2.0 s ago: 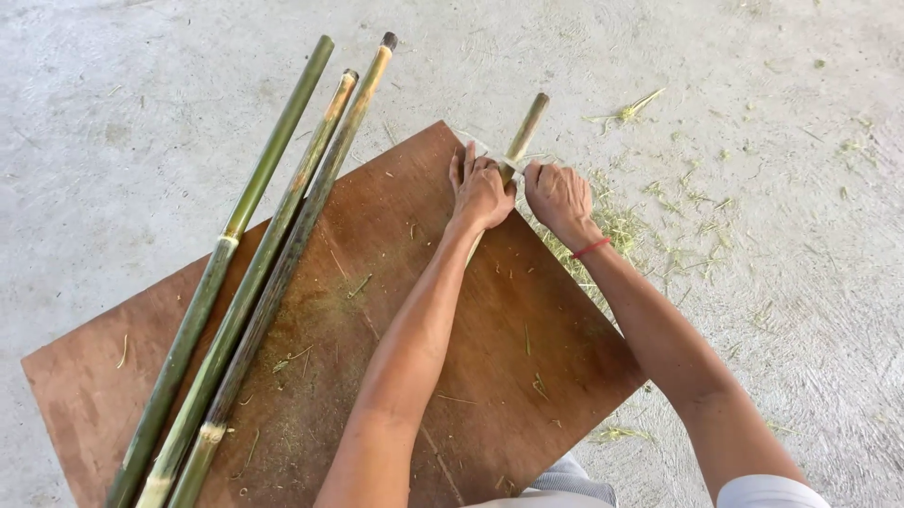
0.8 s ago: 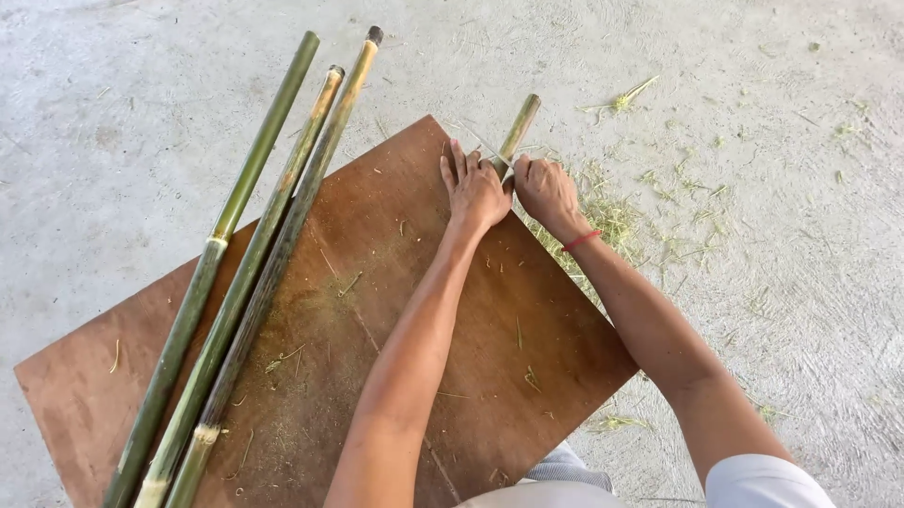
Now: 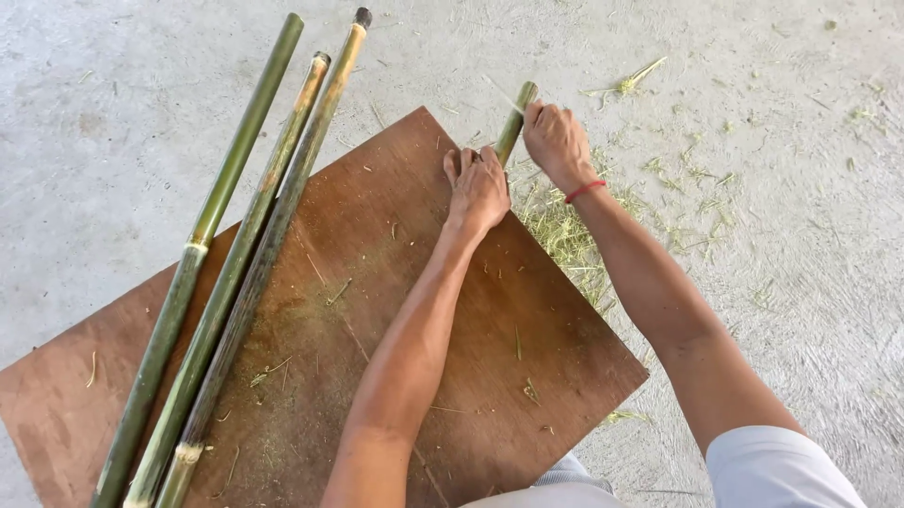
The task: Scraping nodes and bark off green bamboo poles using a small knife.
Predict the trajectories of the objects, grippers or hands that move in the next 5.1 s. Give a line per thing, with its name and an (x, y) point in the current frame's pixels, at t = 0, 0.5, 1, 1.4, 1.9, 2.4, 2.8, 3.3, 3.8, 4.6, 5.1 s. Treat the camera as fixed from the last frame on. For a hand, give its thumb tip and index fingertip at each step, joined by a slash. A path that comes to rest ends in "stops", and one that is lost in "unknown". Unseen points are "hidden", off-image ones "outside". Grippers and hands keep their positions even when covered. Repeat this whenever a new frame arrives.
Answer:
small knife: (517, 109) (526, 118) (531, 112) (534, 107) (534, 102) (533, 102) (533, 102) (556, 145) (511, 169) stops
left hand: (491, 174)/(491, 159) (496, 174)/(494, 155) (491, 185)/(493, 160) (492, 184)/(497, 161) (492, 176)/(493, 154) (498, 178)/(495, 155) (492, 179)/(493, 155) (506, 180)/(493, 163) (491, 178)/(487, 169) (495, 188)/(490, 171) (504, 196)/(492, 176)
right hand: (534, 99)/(539, 129) (555, 123)/(556, 162) (561, 102)/(559, 134) (547, 104)/(548, 138) (547, 102)/(544, 134) (580, 127)/(579, 164) (557, 102)/(554, 143) (556, 135)/(555, 163) (526, 173)/(529, 176) (544, 141)/(543, 166) (528, 144)/(539, 157)

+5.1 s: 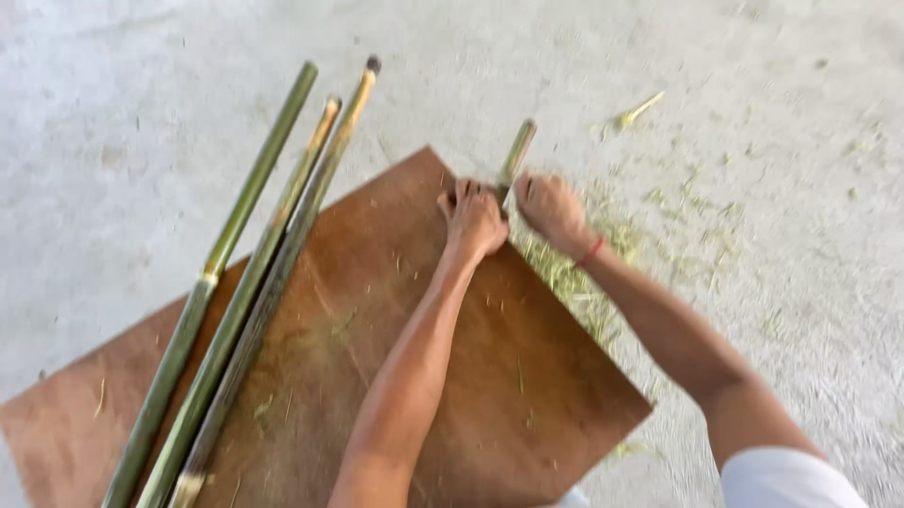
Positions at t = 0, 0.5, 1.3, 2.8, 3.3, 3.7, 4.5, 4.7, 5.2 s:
small knife: (506, 186) hidden hidden (518, 195) (506, 200) (496, 204) (512, 197) stops
pale scraped bamboo pole: (508, 174) (502, 196) (504, 167) (475, 263) (472, 271) (470, 265) (465, 273) (465, 285) (464, 286)
left hand: (501, 218)/(490, 199) (498, 217)/(490, 198) (510, 205)/(490, 190) (507, 222)/(494, 214) (509, 226)/(493, 217) (507, 232)/(494, 215) (500, 234)/(485, 237) (508, 229)/(490, 219) (513, 226)/(492, 226)
right hand: (524, 169)/(535, 181) (536, 151)/(541, 183) (578, 135)/(577, 166) (542, 190)/(549, 200) (561, 182)/(568, 174) (518, 207)/(527, 228) (533, 196)/(542, 217) (547, 170)/(559, 175) (539, 191)/(546, 192)

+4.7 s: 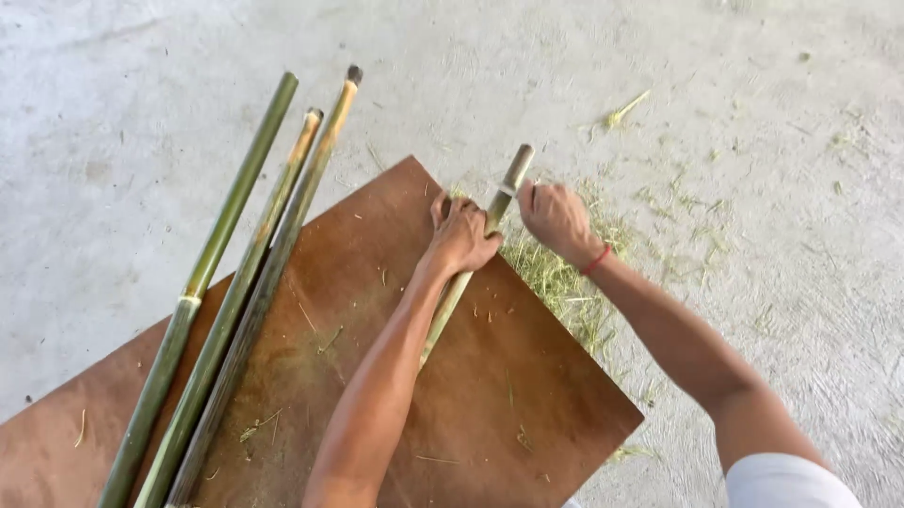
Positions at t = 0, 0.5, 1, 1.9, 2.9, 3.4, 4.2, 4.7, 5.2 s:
small knife: (510, 192) (509, 194) (499, 201) (486, 198) (628, 214) (551, 304) (654, 386) (838, 290) (702, 304)
pale scraped bamboo pole: (460, 281) (460, 282) (460, 277) (460, 276) (412, 232) (412, 225) (411, 205) (737, 327) (664, 277)
left hand: (502, 223)/(484, 213) (507, 220)/(486, 220) (500, 221)/(485, 225) (501, 214)/(487, 214) (459, 148)/(438, 138) unknown
right hand: (540, 162)/(552, 166) (532, 183)/(540, 184) (530, 179)/(535, 201) (522, 179)/(538, 206) (608, 221)/(611, 247) (521, 329)/(512, 360) (601, 416)/(572, 407) (778, 327)/(733, 318) (673, 323)/(677, 334)

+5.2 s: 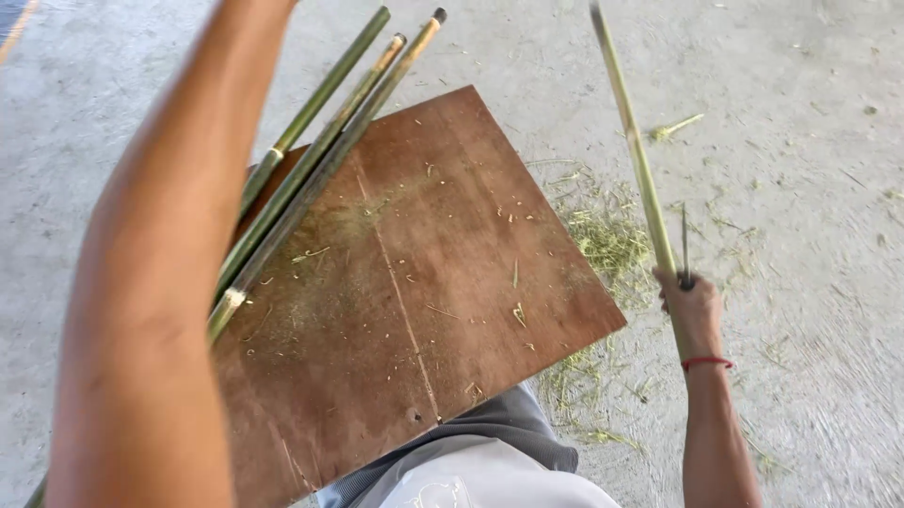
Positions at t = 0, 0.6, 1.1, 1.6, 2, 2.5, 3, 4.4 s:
small knife: (685, 261) (641, 273) (683, 286) (654, 220) (545, 196) (474, 168) (481, 137) (476, 107)
pale scraped bamboo pole: (657, 233) (641, 343) (539, 405) hidden hidden hidden hidden hidden
dark green bamboo pole with black tip: (254, 268) (254, 268) (254, 268) (256, 269) (263, 280) (322, 263) (379, 238) (376, 270)
left hand: (320, 21)/(307, 19) (167, 272)/(166, 267) (233, 240)/(209, 223) (266, 278)/(250, 262) (262, 295)/(247, 280) (329, 266)/(322, 261) (389, 242)/(383, 230) (376, 285)/(369, 295)
right hand: (657, 273)/(659, 288) (631, 284)/(638, 292) (662, 289)/(651, 296) (639, 234)/(622, 234) (541, 219)/(526, 221) (479, 186)/(466, 202) (488, 144)/(483, 164) (484, 106)/(498, 138)

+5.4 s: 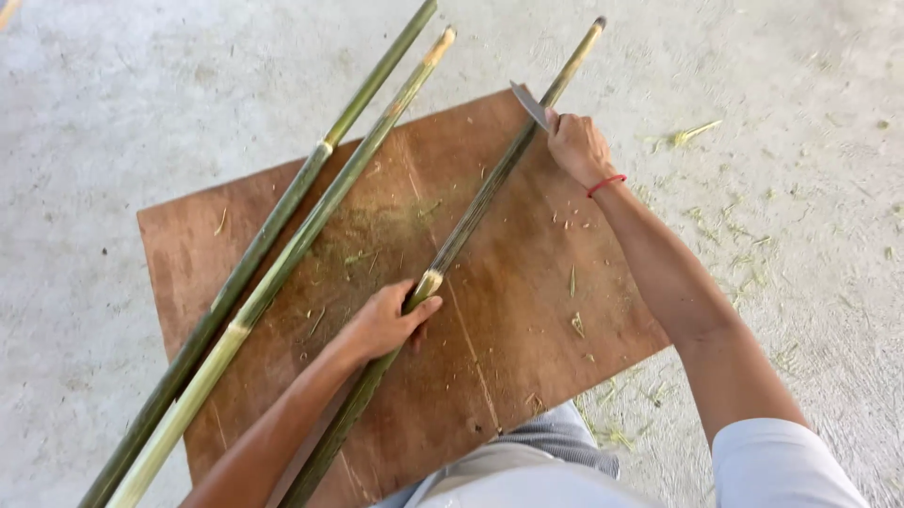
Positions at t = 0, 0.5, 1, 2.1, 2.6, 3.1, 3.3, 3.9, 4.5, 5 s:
small knife: (537, 113) (538, 102) (536, 128) (545, 114) (537, 112) (511, 118) (496, 124) (511, 99) (513, 87) (510, 104)
dark green bamboo pole with black tip: (435, 274) (437, 271) (434, 272) (438, 269) (437, 269) (399, 268) (377, 269) (402, 264) stops
left hand: (441, 300)/(423, 311) (440, 290)/(423, 308) (439, 291)/(423, 309) (442, 287)/(424, 309) (433, 311)/(422, 321) (387, 300)/(373, 282) (365, 301)/(353, 275) (391, 299)/(377, 273) (404, 301)/(393, 270) (398, 302)/(389, 274)
right hand: (547, 107)/(556, 137) (550, 99)/(559, 136) (549, 130)/(556, 165) (552, 125)/(560, 162) (548, 113)/(557, 145) (524, 113)/(529, 129) (512, 118)/(519, 134) (524, 95)/(530, 119) (521, 89)/(529, 121) (520, 105)/(527, 146)

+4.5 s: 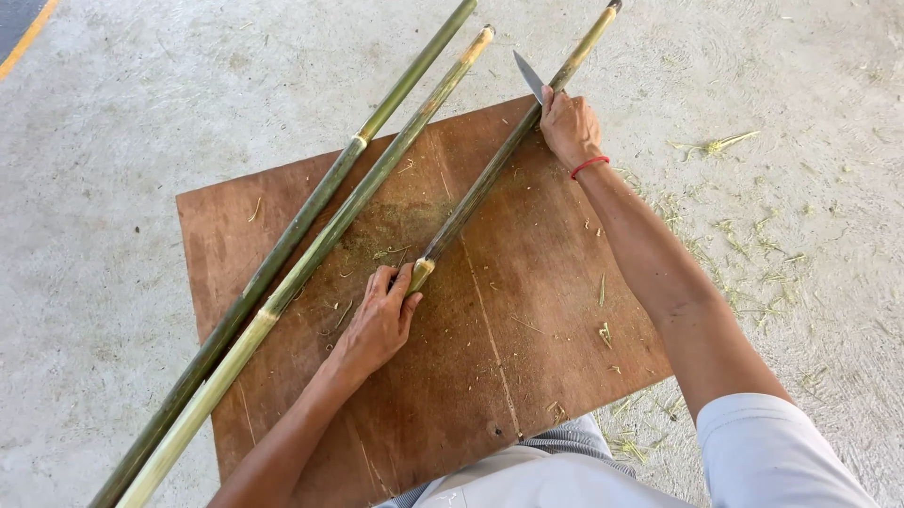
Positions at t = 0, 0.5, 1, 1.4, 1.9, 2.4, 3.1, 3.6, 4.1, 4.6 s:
small knife: (537, 87) (533, 105) (549, 107) (552, 85) (560, 84) (500, 131) (565, 96) (563, 101) (544, 109) (551, 94)
dark green bamboo pole with black tip: (427, 262) (420, 264) (442, 253) (447, 250) stops
left hand: (417, 297)/(408, 265) (411, 297)/(403, 269) (430, 281)/(423, 250) (436, 282)/(425, 249) (437, 279)/(428, 248) stops
right hand: (545, 90)/(551, 122) (543, 106)/(547, 147) (563, 105)/(570, 135) (562, 84)/(570, 115) (570, 83)/(575, 113) (519, 131)/(533, 163) (579, 99)/(582, 131) (577, 106)/(583, 141) (558, 105)/(560, 141) (565, 95)/(569, 129)

